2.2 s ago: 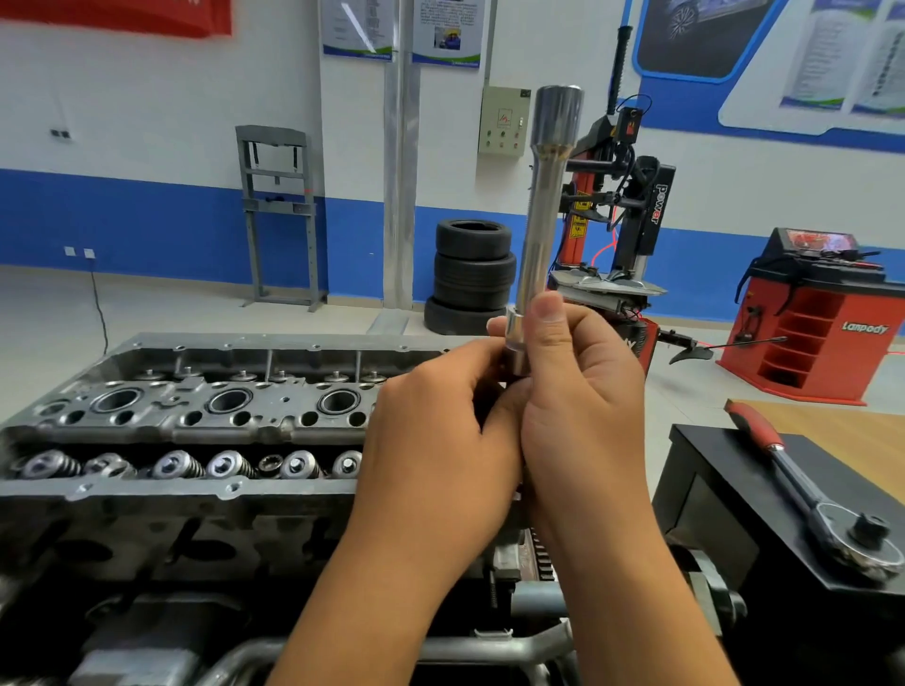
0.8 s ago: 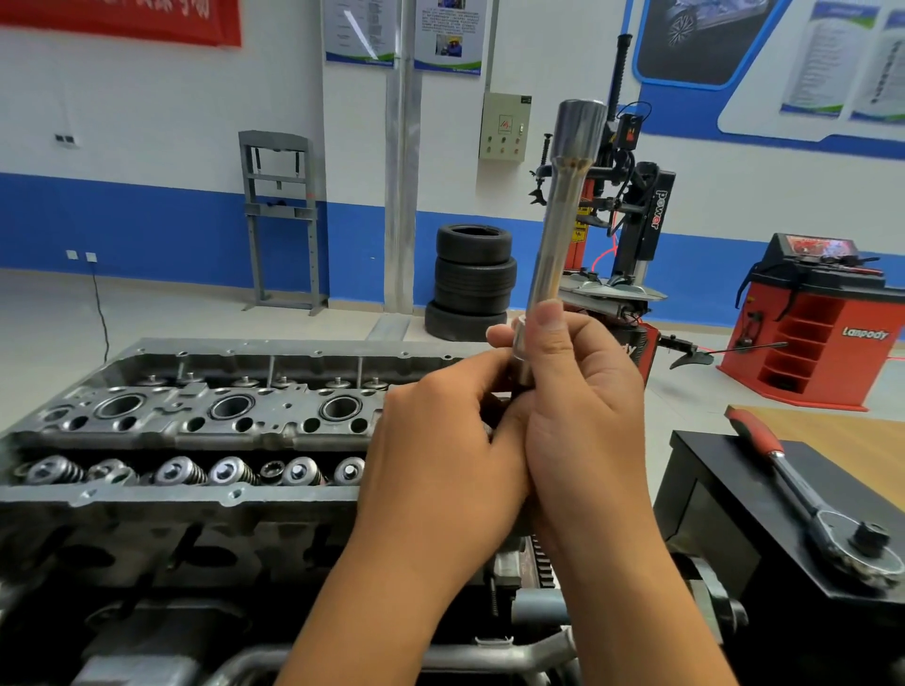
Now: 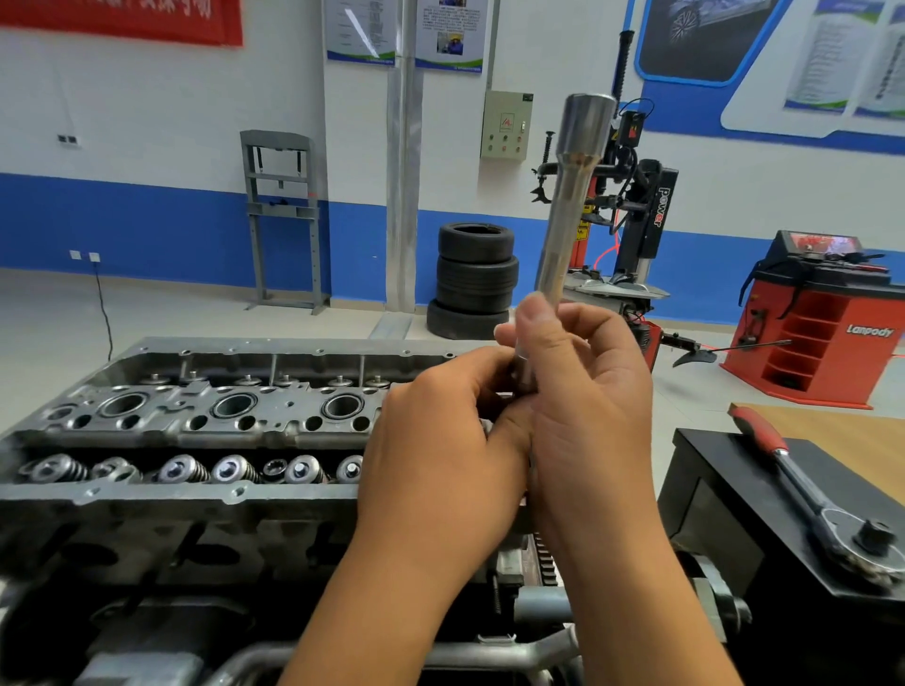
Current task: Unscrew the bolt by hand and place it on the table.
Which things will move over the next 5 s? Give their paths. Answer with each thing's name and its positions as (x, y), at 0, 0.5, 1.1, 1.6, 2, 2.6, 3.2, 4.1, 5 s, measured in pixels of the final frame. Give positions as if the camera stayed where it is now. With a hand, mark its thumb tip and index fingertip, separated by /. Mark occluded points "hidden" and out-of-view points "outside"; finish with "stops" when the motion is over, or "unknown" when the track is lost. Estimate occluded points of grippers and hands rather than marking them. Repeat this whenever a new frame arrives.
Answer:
left hand: (549, 392)/(560, 354) (547, 401)/(558, 360) (551, 389)/(553, 361) (549, 381)/(556, 367) (552, 387)/(547, 359) (544, 391)/(561, 371) (544, 385)/(555, 375) (542, 389)/(543, 375) (547, 402)/(552, 358)
right hand: (523, 301)/(521, 323) (527, 304)/(522, 325) (553, 296)/(505, 342) (558, 297)/(496, 337) (544, 295)/(508, 337) (555, 292)/(503, 338) (554, 295)/(509, 335) (554, 297)/(503, 342) (530, 297)/(514, 325)

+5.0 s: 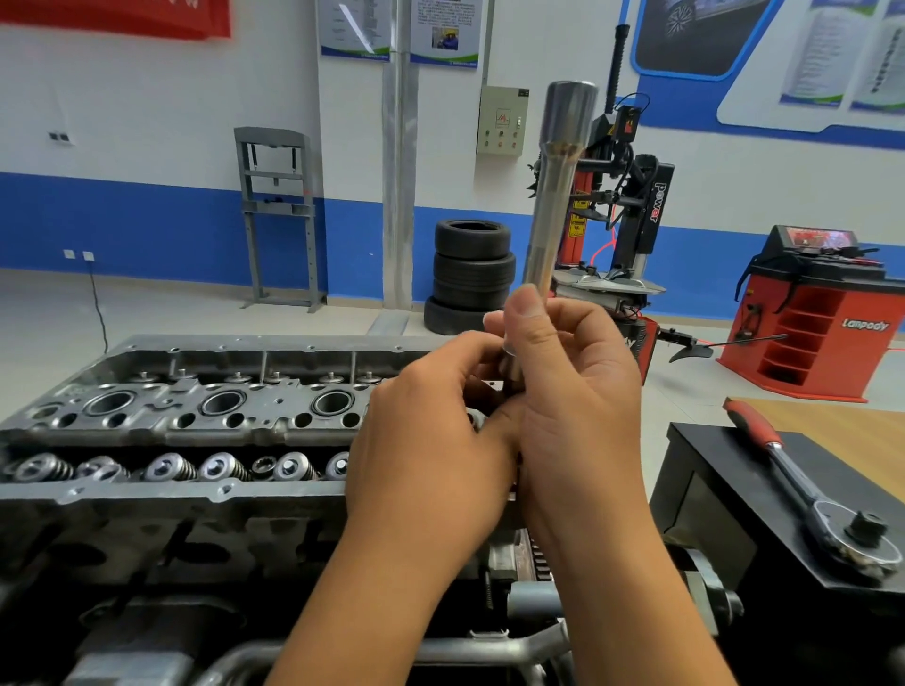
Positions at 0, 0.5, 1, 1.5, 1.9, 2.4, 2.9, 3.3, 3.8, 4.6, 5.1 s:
left hand: (537, 397)/(543, 352) (541, 389)/(548, 344) (538, 372)/(548, 337) (539, 367)/(552, 339) (538, 373)/(544, 349) (540, 377)/(555, 345) (536, 391)/(550, 373) (534, 378)/(538, 377) (536, 374)/(540, 379) (524, 380)/(546, 379) (532, 389)/(535, 377)
right hand: (519, 290)/(504, 319) (518, 293)/(506, 324) (538, 287)/(502, 327) (554, 292)/(494, 334) (550, 290)/(500, 335) (557, 292)/(497, 341) (551, 290)/(492, 320) (547, 287)/(493, 335) (548, 285)/(495, 329) (539, 293)/(489, 328) (531, 290)/(491, 328)

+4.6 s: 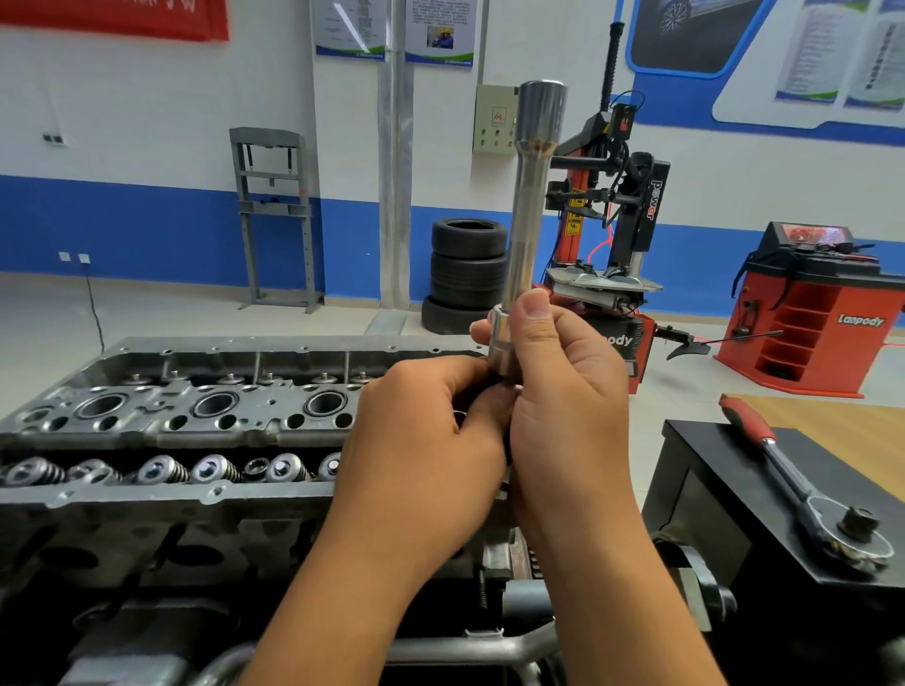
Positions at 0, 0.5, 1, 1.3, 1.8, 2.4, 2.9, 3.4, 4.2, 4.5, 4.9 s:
steel socket extension bar with bit: (518, 272) (515, 270) (529, 270) (488, 274) (525, 262) (526, 272) (538, 277) (532, 278) (518, 275) (519, 276) (506, 276)
left hand: (515, 380)/(537, 379) (523, 389)/(526, 376) (515, 394)/(530, 369) (477, 353)/(499, 346) (546, 371)/(540, 343) (536, 362)/(541, 323) (522, 369)/(529, 344) (521, 414)/(535, 378) (544, 421)/(524, 391) (534, 397)/(528, 375) (532, 414)/(520, 378)
right hand: (529, 292)/(480, 328) (520, 290)/(481, 328) (510, 290)/(492, 322) (514, 288)/(452, 327) (502, 276)/(511, 305) (511, 242)/(491, 283) (515, 225)/(502, 255) (511, 201)/(509, 243) (537, 193)/(513, 240) (519, 193)/(516, 231) (514, 190)/(514, 234)

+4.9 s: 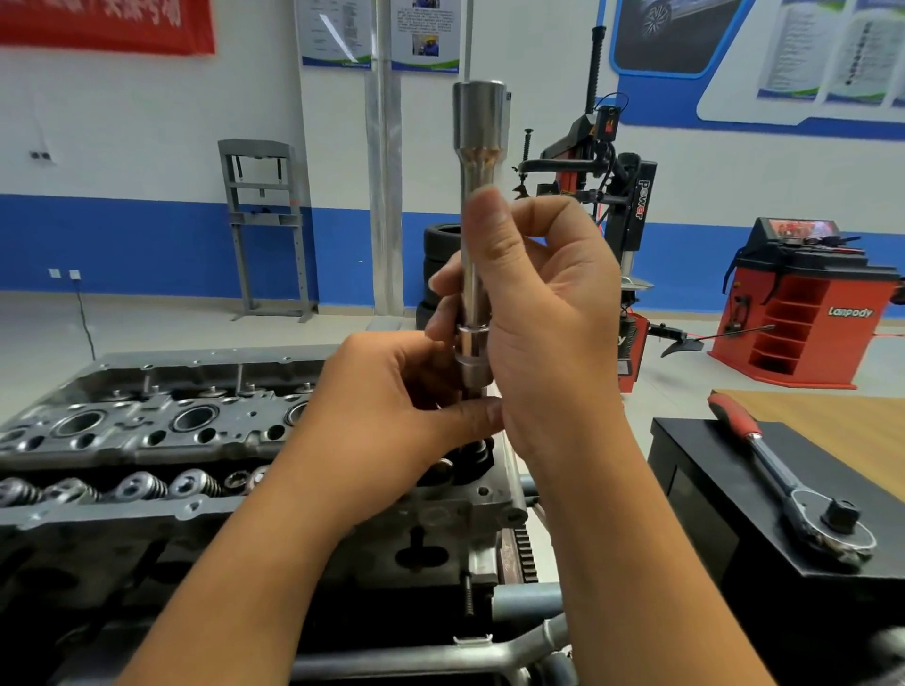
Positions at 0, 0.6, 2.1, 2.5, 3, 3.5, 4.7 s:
steel socket extension bar with bit: (475, 280) (464, 283) (495, 274) (482, 274) (495, 272) (487, 270) (504, 273)
left hand: (506, 417)/(497, 382) (483, 405)/(504, 390) (509, 334)/(526, 306) (494, 340)/(497, 292) (489, 332)/(505, 290) (477, 324)/(513, 297) (490, 336)/(509, 293)
right hand: (477, 195)/(481, 239) (465, 201)/(458, 251) (517, 205)/(486, 249) (462, 236)/(484, 249) (466, 226)/(475, 252) (495, 219)/(456, 265) (503, 204)/(479, 261)

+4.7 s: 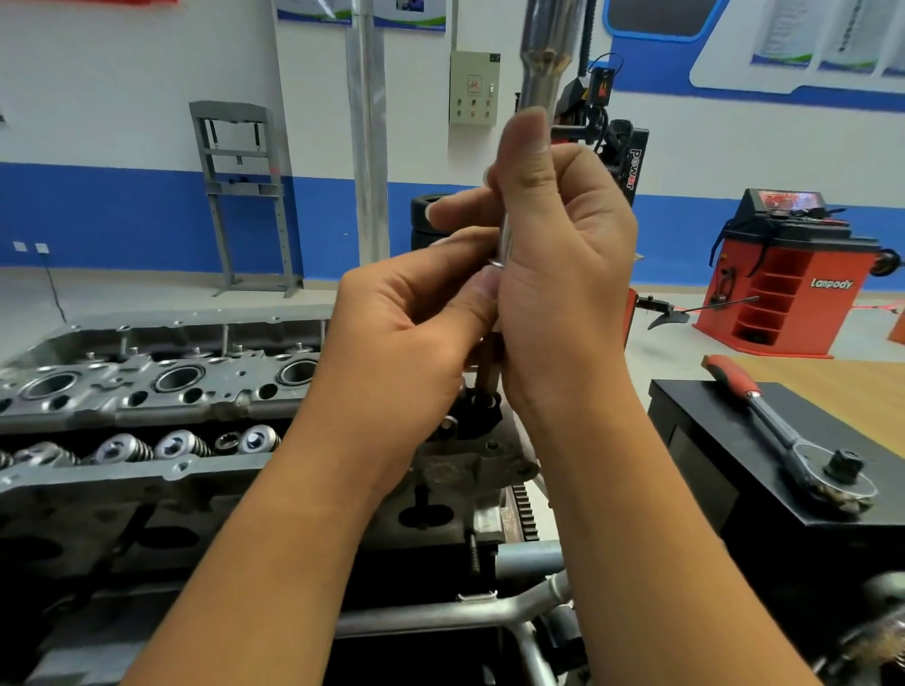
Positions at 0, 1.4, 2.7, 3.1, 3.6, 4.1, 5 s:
steel socket extension bar with bit: (516, 209) (497, 213) (504, 214) (488, 213) (515, 211) (506, 211) (491, 212)
left hand: (500, 280)/(521, 232) (487, 267)/(522, 227) (477, 274)/(516, 243) (480, 262)/(511, 237) (506, 285)/(529, 238) (518, 288)/(506, 253) (518, 287)/(491, 253)
right hand: (518, 128)/(489, 196) (526, 133)/(467, 194) (508, 141)/(475, 192) (512, 139)/(457, 185) (532, 124)/(492, 179) (481, 142)/(480, 184) (493, 130)/(473, 173)

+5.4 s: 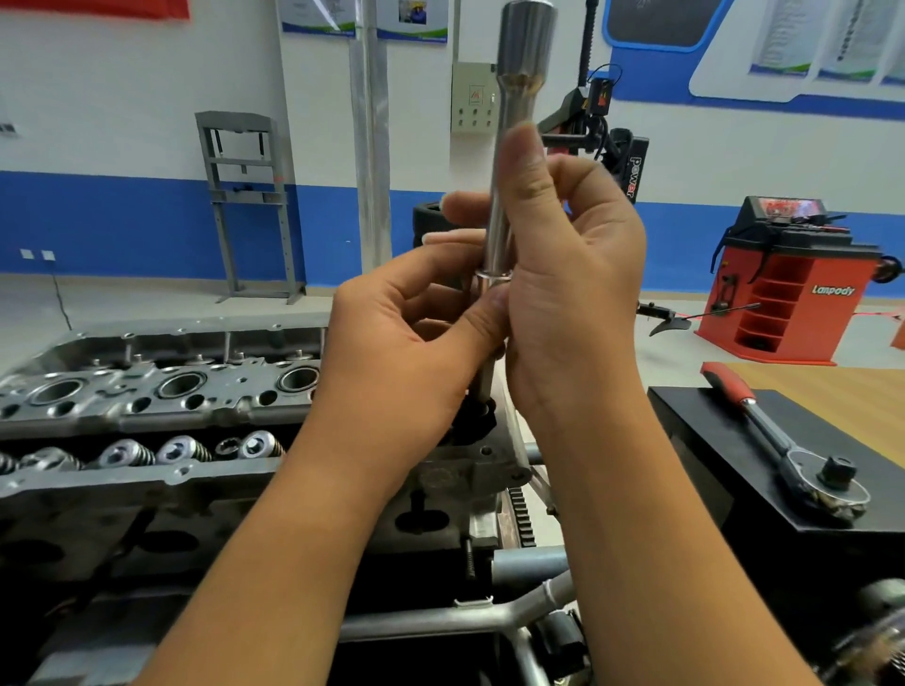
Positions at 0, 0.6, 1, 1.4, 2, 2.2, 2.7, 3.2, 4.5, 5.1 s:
steel socket extension bar with bit: (499, 226) (494, 227) (495, 226) (492, 224) (497, 225) (477, 225) (485, 221) (503, 221) (592, 251) (602, 258)
left hand: (514, 294)/(518, 241) (493, 279)/(514, 259) (476, 271)/(502, 263) (453, 274)/(511, 259) (478, 275)/(517, 246) (479, 282)/(498, 250) (496, 304)/(504, 269) (494, 314)/(464, 304) (491, 409)/(489, 416) (493, 382)/(504, 375)
right hand: (508, 138)/(494, 189) (477, 144)/(475, 186) (499, 139)/(465, 187) (512, 138)/(475, 178) (481, 157)/(506, 189) (469, 164)/(473, 198) (464, 163)/(457, 206) (494, 155)/(481, 203) (645, 156)/(581, 195) (655, 163)/(593, 201)

